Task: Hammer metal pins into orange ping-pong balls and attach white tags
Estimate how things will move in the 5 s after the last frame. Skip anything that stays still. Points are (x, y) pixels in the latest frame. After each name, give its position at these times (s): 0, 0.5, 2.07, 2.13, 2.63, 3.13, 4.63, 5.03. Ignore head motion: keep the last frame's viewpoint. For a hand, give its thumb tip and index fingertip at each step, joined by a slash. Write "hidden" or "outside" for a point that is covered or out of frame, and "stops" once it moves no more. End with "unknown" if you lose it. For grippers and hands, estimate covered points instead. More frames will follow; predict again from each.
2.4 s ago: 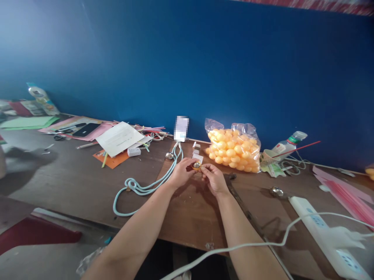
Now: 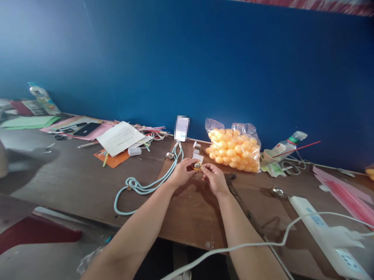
orange ball with shiny metal cap: (198, 167) (198, 168) (197, 167) (197, 167) (176, 155) (173, 157) (195, 164) (195, 163)
left hand: (198, 170)/(200, 161) (199, 171)/(200, 162) (199, 171)/(199, 161) (199, 172)/(199, 161) (179, 156)/(175, 149) (181, 157)/(177, 149) (198, 168)/(196, 157) (199, 168)/(195, 159)
right hand: (202, 167)/(202, 168) (201, 167)/(204, 169) (201, 165)/(197, 170) (201, 165)/(197, 170) (198, 166)/(197, 166) (185, 165)/(186, 166) (204, 164)/(205, 166) (205, 163)/(204, 166)

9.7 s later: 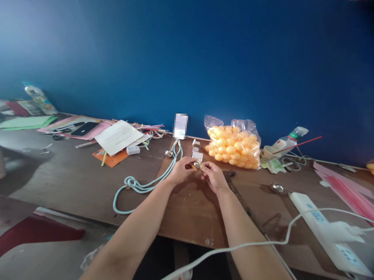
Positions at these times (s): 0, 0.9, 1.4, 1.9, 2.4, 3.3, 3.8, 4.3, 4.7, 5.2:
orange ball with shiny metal cap: (196, 166) (196, 165) (194, 160) (194, 163) (196, 163) (194, 163) (191, 160) (183, 155) stops
claw hammer with wooden handle: (243, 203) (243, 203) (243, 203) (239, 200) (217, 197) (215, 198) (221, 197) (237, 199) stops
left hand: (197, 170)/(199, 160) (198, 170)/(197, 159) (196, 166)/(195, 156) (198, 165)/(195, 158) (198, 168)/(197, 159) (198, 167)/(197, 158) (194, 163)/(193, 156) (186, 157)/(183, 151) stops
right hand: (200, 166)/(202, 167) (200, 164)/(199, 164) (220, 162)/(222, 160) (234, 197)/(237, 199) (212, 185)/(209, 190) (214, 190)/(211, 194) (218, 192)/(220, 199) (236, 199)/(239, 196) (203, 172)/(199, 170) (197, 168)/(197, 168)

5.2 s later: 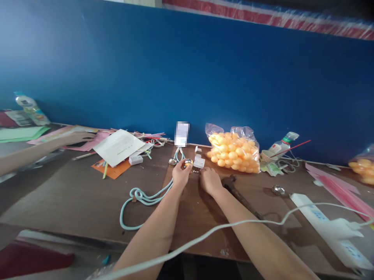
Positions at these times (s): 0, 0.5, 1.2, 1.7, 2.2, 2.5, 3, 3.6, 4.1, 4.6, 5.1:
orange ball with shiny metal cap: (188, 163) (197, 166) (199, 169) stops
left hand: (193, 164)/(189, 159) (201, 167)/(198, 161) (203, 172)/(199, 163) stops

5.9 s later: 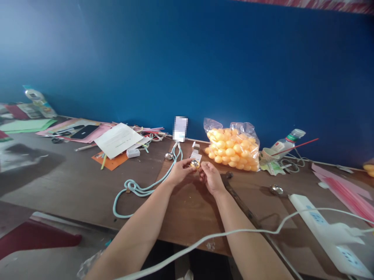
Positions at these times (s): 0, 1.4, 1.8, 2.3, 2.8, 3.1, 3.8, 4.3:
claw hammer with wooden handle: (241, 205) (241, 205) (241, 205) (241, 205) (241, 205) (241, 205) (239, 203) (214, 204)
left hand: (198, 168)/(196, 159) (197, 169)/(196, 159) (197, 171)/(197, 160) (197, 172)/(199, 162) (197, 166)/(197, 159) (193, 162)/(193, 156) (190, 158)/(190, 157) (190, 158)/(192, 157)
right hand: (202, 163)/(201, 166) (199, 164)/(202, 168) (203, 161)/(202, 166) (200, 163)/(199, 167) (202, 161)/(200, 169) (206, 159)/(205, 161) (240, 207)/(243, 208) (213, 201)/(209, 200)

